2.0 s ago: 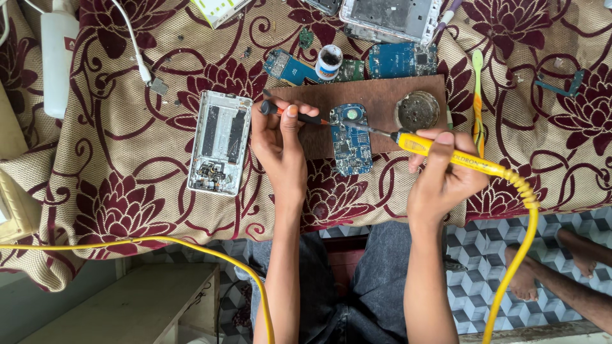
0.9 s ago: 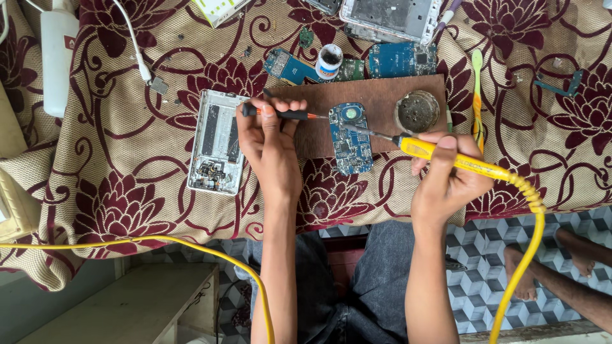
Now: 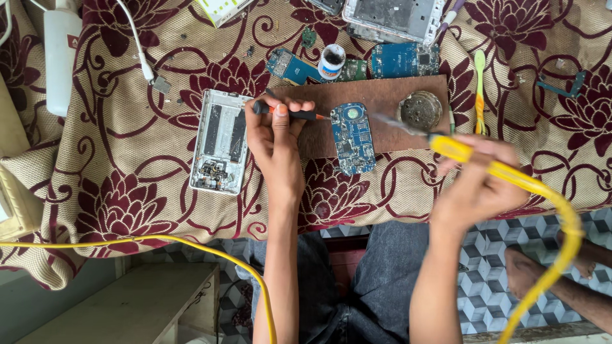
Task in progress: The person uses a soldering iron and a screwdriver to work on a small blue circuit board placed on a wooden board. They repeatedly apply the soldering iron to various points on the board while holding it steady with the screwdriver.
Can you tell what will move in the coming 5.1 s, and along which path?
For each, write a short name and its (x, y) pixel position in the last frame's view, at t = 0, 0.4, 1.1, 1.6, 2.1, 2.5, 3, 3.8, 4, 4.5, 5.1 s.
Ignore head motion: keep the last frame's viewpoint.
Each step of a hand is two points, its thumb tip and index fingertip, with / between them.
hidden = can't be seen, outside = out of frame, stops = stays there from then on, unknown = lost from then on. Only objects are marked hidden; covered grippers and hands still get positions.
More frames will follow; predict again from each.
yellow soldering iron: (466, 154) (496, 149) (504, 152) (502, 155) (499, 153) (495, 155) (441, 171) (428, 163) stops
right hand: (487, 145)/(468, 145) (514, 136)/(487, 143) (525, 140)/(497, 146) (523, 142)/(496, 147) (518, 141)/(493, 146) (517, 141)/(492, 147) (456, 157)/(439, 158) (436, 149)/(421, 150) (433, 151)/(419, 151) (440, 152)/(423, 152) (439, 154)/(423, 152)

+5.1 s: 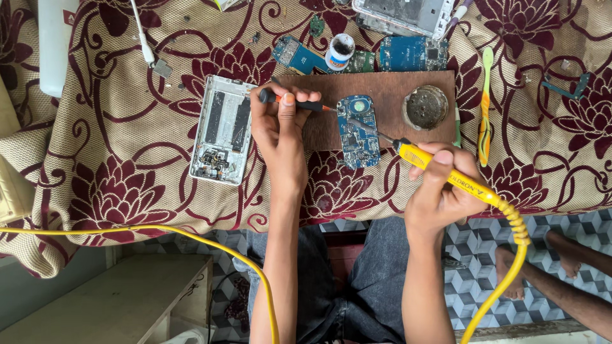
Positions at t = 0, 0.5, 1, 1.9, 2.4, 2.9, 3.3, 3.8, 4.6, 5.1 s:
yellow soldering iron: (431, 164) (427, 164) (420, 167) (408, 169) (404, 62) (466, 114) (435, 138) (420, 133) (413, 110) (411, 124)
left hand: (289, 94)/(288, 94) (289, 94)/(290, 94) (288, 94)/(288, 94) (290, 95)/(291, 95) (292, 96)/(293, 98) (303, 87)/(306, 89) (294, 91)/(293, 90) stops
right hand: (441, 151)/(425, 149) (438, 151)/(423, 148) (428, 150)/(417, 147) (411, 148)/(405, 149) (397, 53)/(391, 57) (481, 101)/(454, 101) (451, 124)/(425, 130) (426, 119)/(407, 124) (410, 96)/(401, 105) (405, 109)/(398, 115)

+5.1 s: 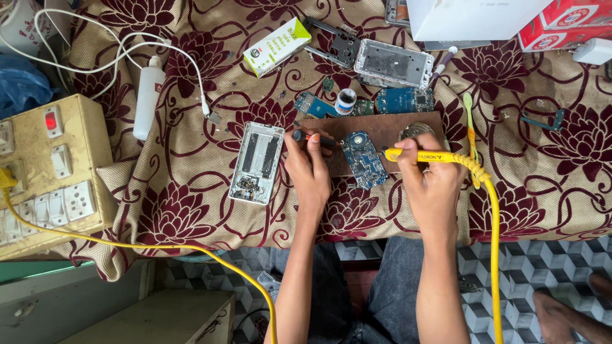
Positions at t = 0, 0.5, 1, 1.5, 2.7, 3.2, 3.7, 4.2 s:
yellow soldering iron: (413, 156) (429, 159) (427, 161) (421, 163) (422, 162) (423, 163) (422, 164) (428, 162)
right hand: (406, 143)/(401, 149) (431, 143)/(415, 150) (427, 143)/(413, 151) (422, 149)/(409, 153) (425, 147)/(411, 154) (424, 148)/(410, 154) (423, 149)/(410, 154) (429, 147)/(416, 152)

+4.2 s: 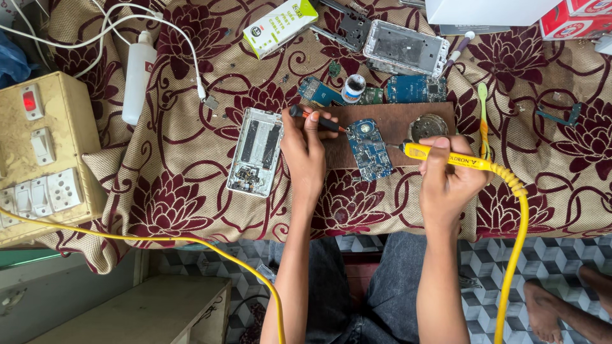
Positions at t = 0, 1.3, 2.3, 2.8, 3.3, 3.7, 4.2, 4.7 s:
yellow soldering iron: (435, 155) (434, 158) (442, 161) (440, 161) (437, 161) (432, 162) (443, 163) (446, 169)
right hand: (437, 140)/(423, 144) (438, 143)/(423, 146) (447, 146)/(430, 151) (444, 147)/(427, 152) (442, 146)/(426, 149) (437, 149)/(423, 150) (447, 149)/(432, 152) (451, 153)/(434, 157)

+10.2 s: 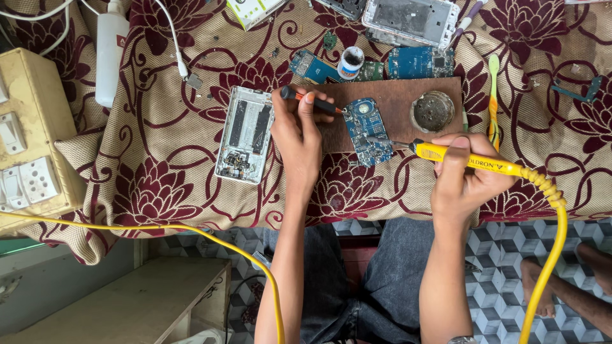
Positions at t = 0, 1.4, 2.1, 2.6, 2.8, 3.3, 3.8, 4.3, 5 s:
yellow soldering iron: (449, 156) (479, 149) (517, 142) (481, 153) (457, 153) (448, 153) (448, 153) (453, 152) (456, 152)
right hand: (458, 138)/(438, 144) (495, 138)/(476, 140) (539, 126)/(506, 136) (506, 136)/(477, 144) (472, 135)/(448, 144) (460, 136)/(437, 145) (460, 137)/(440, 143) (465, 134)/(442, 143) (467, 134)/(445, 141)

